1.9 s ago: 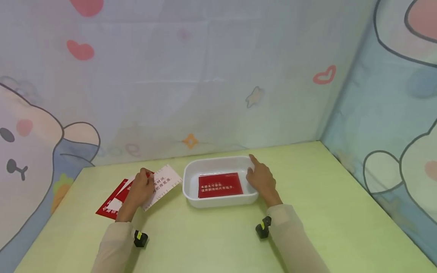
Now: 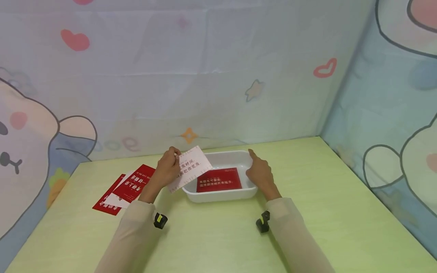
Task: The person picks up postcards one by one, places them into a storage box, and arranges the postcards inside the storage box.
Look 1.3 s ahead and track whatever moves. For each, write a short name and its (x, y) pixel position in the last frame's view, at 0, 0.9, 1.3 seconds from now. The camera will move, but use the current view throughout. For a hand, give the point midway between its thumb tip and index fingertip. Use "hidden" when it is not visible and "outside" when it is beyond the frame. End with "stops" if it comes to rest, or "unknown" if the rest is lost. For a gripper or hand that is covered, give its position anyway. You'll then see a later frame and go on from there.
pale pink postcard with red text: (189, 168) (204, 169) (212, 171)
left hand: (189, 154) (204, 155) (211, 155)

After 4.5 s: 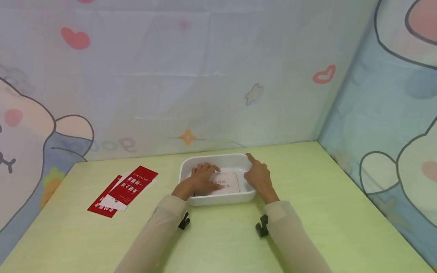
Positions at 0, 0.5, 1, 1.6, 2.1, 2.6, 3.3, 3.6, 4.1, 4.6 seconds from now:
left hand: (227, 175) (228, 175) (227, 173) (226, 171) (225, 168) (224, 165) (218, 163) (213, 163) (208, 161) (200, 160)

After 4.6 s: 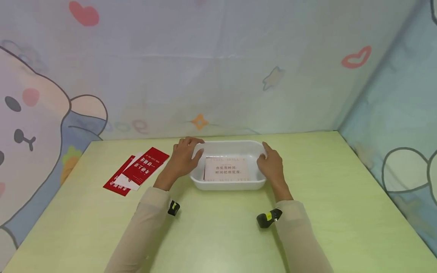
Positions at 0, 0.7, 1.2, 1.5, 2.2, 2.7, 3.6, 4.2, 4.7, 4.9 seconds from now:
left hand: (211, 147) (197, 144) (188, 149) (185, 150) (175, 154) (169, 158) (167, 160) stops

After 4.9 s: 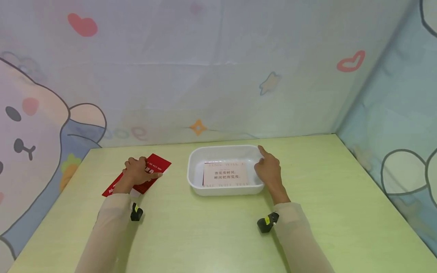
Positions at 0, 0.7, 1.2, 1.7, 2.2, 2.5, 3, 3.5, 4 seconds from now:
red postcard with large white characters: (150, 172) (151, 171) (153, 171) (158, 170) (162, 169) (161, 169) (166, 166) (175, 165) (185, 165)
left hand: (163, 166) (163, 164) (163, 161) (165, 158) (168, 156) (168, 156) (173, 153) (180, 152) (190, 151)

